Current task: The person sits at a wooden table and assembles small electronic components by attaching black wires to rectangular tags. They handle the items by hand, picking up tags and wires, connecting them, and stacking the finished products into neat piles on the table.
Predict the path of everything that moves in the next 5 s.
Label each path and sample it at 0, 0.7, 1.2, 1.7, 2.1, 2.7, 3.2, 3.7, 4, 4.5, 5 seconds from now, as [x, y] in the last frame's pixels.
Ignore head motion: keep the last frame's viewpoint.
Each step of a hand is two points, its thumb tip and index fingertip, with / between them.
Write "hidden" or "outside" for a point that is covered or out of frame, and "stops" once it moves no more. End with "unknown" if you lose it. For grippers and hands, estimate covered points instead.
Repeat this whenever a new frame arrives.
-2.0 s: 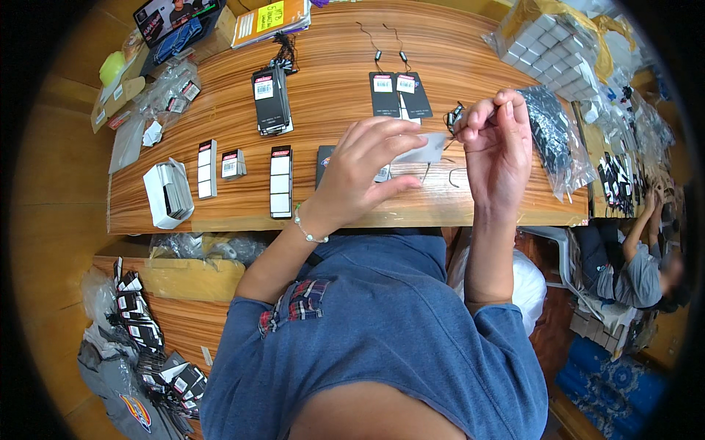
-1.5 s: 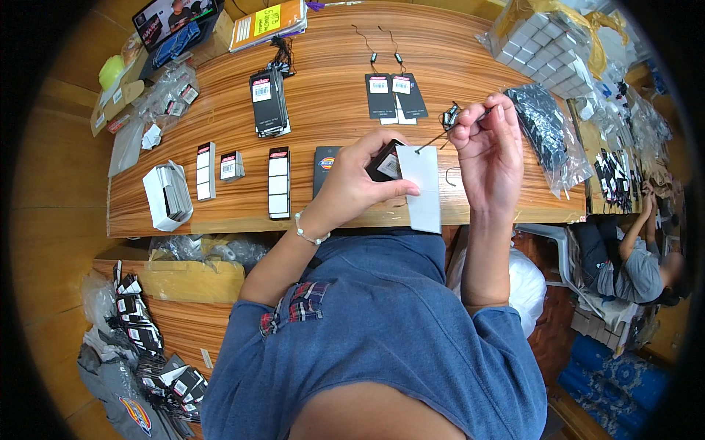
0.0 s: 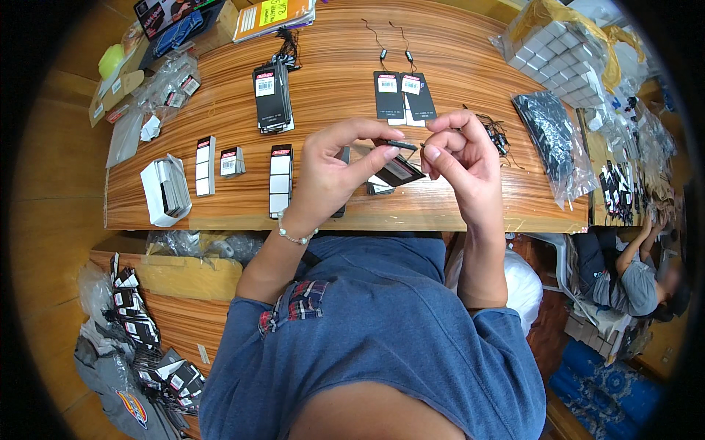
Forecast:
black hang tag set with labels and cord: [398, 169] [394, 205] [395, 183] [393, 184] [390, 186] [372, 176] [392, 135] [378, 110] [389, 91] [389, 101] [391, 103]
left hand: [394, 154]/[397, 137] [386, 174]/[392, 156] [391, 161]/[400, 146] [382, 159]/[394, 146] [385, 161]/[397, 156] [380, 149]/[394, 121] [398, 141]/[401, 115] [387, 91]/[389, 76] [388, 76]/[383, 67] [390, 91]/[390, 76] [397, 119]/[399, 83]
right hand: [429, 149]/[431, 127] [415, 176]/[419, 153] [422, 170]/[431, 146] [410, 167]/[420, 145] [405, 169]/[414, 151] [397, 154]/[391, 144] [434, 105]/[419, 105] [458, 20]/[443, 25] outside [379, 12]/[378, 20] [415, 87]/[408, 69]

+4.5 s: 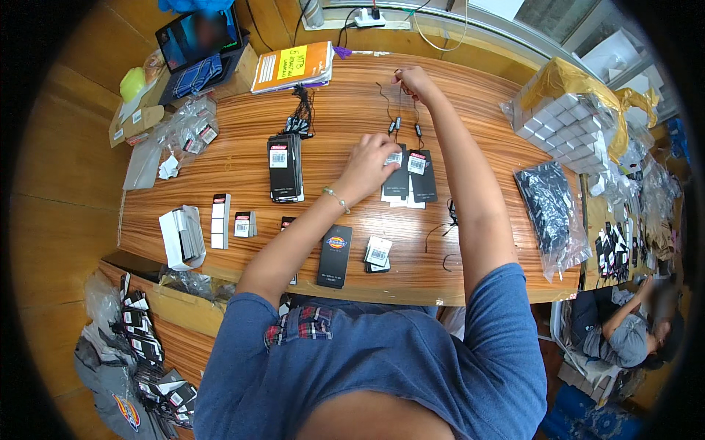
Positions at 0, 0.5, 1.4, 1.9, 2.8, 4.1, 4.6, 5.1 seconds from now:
black hang tag set with labels and cord: [395, 173] [397, 178] [376, 182] stops
black logo hang tag: [335, 255] [335, 255] [335, 255] [335, 255] [336, 249] [406, 272] [405, 284] [394, 234]
small barcode label: [378, 252] [378, 252] [378, 252] [380, 252] [377, 258] [401, 287] [401, 293] [385, 246]
black cord with plastic seal: hidden hidden hidden hidden hidden [479, 256] [425, 268] [424, 256]
left hand: [397, 167]/[398, 151] [401, 195]/[407, 158] [347, 217]/[350, 189] [333, 261]/[335, 220] [329, 245]/[327, 221] [397, 278]/[401, 268] [401, 288]/[407, 279] [383, 240]/[385, 226]
right hand: [395, 73]/[393, 82] [421, 162]/[417, 143] [404, 218]/[410, 196] [384, 253]/[392, 237] [378, 258]/[380, 245] [491, 251]/[496, 235] [462, 238]/[464, 229] [437, 249]/[444, 244]

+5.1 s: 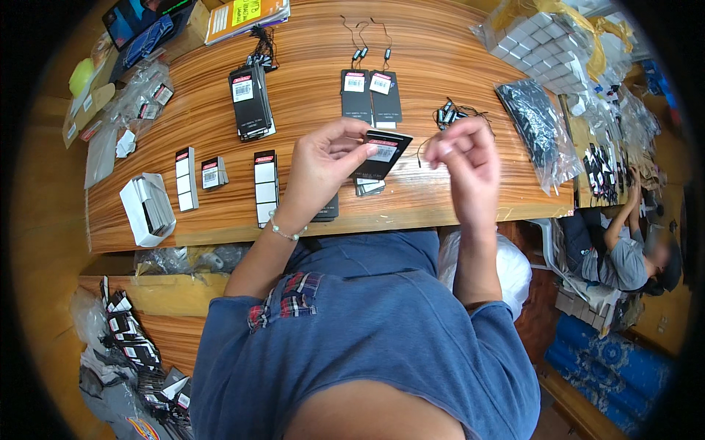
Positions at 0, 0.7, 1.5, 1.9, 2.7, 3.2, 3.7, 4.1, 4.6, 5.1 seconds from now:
black logo hang tag: [380, 155] [386, 151] [363, 120] [361, 121] [410, 181] [387, 159] [397, 179] [401, 180] [401, 182] [389, 179]
black cord with plastic seal: [427, 154] [399, 168] [394, 166] [389, 179] [424, 159] [400, 147] hidden hidden hidden [406, 163]
long white label strip: [266, 188] [266, 188] [266, 188] [266, 188] [266, 188] [262, 188] [392, 154] [398, 156] [404, 151] [412, 136]
left hand: [375, 148]/[375, 132] [383, 147]/[381, 138] [381, 154]/[390, 147] [383, 167]/[392, 160] [269, 182]/[259, 155] [262, 174]/[253, 146] [386, 158]/[383, 142] [394, 161]/[393, 141] [401, 161]/[402, 144] [400, 153]/[408, 142]
right hand: [442, 144]/[448, 137] [401, 147]/[411, 141] [407, 148]/[405, 131] [403, 146]/[400, 147] [466, 139]/[469, 127] [432, 145]/[434, 135] [406, 154]/[413, 148] [416, 151]/[422, 151] [417, 150]/[425, 150] [420, 143]/[426, 124]

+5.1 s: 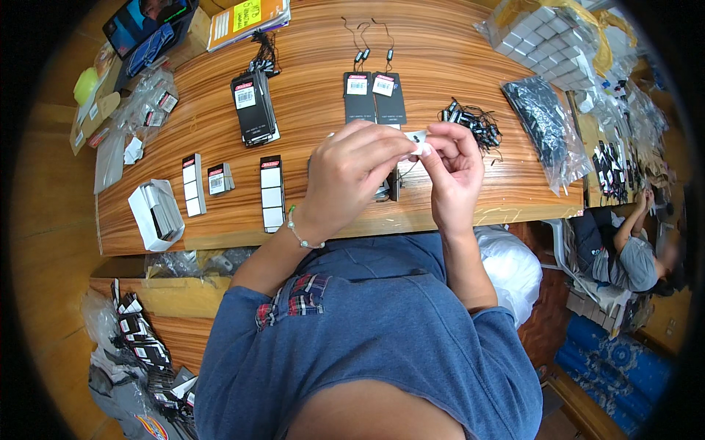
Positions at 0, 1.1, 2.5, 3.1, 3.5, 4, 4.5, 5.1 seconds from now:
black logo hang tag: [390, 185] [402, 150] [408, 165] [391, 185] [407, 177] [405, 182] [387, 93] [389, 101]
small barcode label: hidden hidden hidden hidden hidden [410, 166] [383, 76] [383, 87]
black cord with plastic seal: [409, 168] [419, 164] [422, 149] [427, 161] [458, 123] [459, 124] [412, 38] [391, 50]
long white label strip: [410, 143] [401, 151] hidden hidden hidden [380, 209] [385, 125] [390, 129]
left hand: [402, 158]/[410, 146] [396, 156]/[396, 150] [410, 150]/[416, 140] [422, 163]/[425, 151] [419, 172]/[424, 128] [415, 173]/[426, 146] [383, 83]/[381, 64] [386, 93]/[380, 71]
right hand: [422, 147]/[428, 127] [515, 137]/[507, 133] [431, 153]/[440, 147] [430, 162]/[425, 154] [467, 129]/[454, 128] [485, 103]/[471, 110] outside outside

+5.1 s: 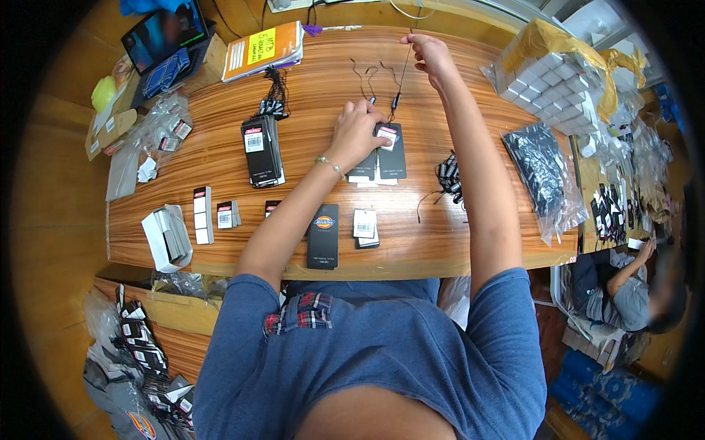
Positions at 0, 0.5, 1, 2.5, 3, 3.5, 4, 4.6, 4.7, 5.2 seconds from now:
black logo hang tag: [323, 235] [323, 235] [323, 235] [313, 246] [348, 247] [371, 248] [419, 242] [414, 256] [408, 255] [402, 218]
small barcode label: [365, 223] [365, 223] [365, 223] [352, 237] [350, 235] [372, 239] [423, 237] [417, 254] [412, 253] [406, 213]
black cord with plastic seal: hidden hidden hidden hidden hidden [469, 201] [476, 203] [445, 218] [440, 220] [411, 243]
left hand: [388, 143]/[385, 119] [346, 196]/[337, 162] [318, 232]/[316, 200] [308, 228]/[307, 209] [340, 233]/[339, 210] [363, 234]/[365, 216] [417, 229]/[424, 220] [418, 245]/[422, 236] [412, 242]/[417, 234] [398, 209]/[396, 200]
right hand: [409, 36]/[402, 42] [397, 50]/[394, 52] [375, 229]/[375, 206] [356, 233]/[356, 225] [399, 222]/[402, 205] [477, 198]/[482, 198] [490, 194]/[494, 181] [502, 187]/[505, 178] [517, 186]/[521, 175] [424, 220]/[433, 216]

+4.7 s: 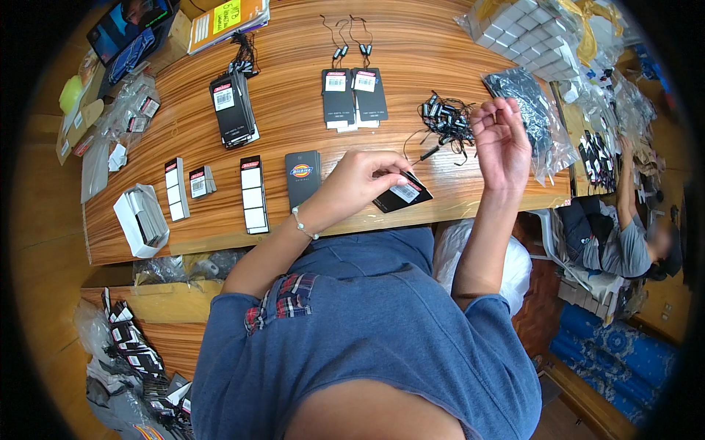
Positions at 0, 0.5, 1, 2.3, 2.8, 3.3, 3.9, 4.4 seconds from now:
black logo hang tag: [402, 192] [392, 145] [394, 141] [362, 110] [364, 119] [378, 126] [384, 141] [401, 142]
small barcode label: [405, 190] [394, 141] [395, 138] hidden hidden hidden hidden hidden
black cord with plastic seal: [431, 153] [404, 173] [399, 164] [393, 176] [386, 170] [390, 173] [387, 171] [386, 165]
left hand: [404, 179]/[408, 171] [386, 139]/[382, 129] [388, 141]/[385, 131] [392, 160]/[397, 154] [384, 153]/[392, 147] [382, 148]/[389, 141] [388, 147]/[389, 137] [393, 149]/[392, 141]
right hand: [509, 111]/[511, 101] [416, 147]/[425, 141] [403, 144]/[413, 138] [410, 135]/[404, 132] [420, 133]/[412, 117] [404, 145]/[417, 115] [400, 147]/[420, 126] [405, 145]/[422, 133]

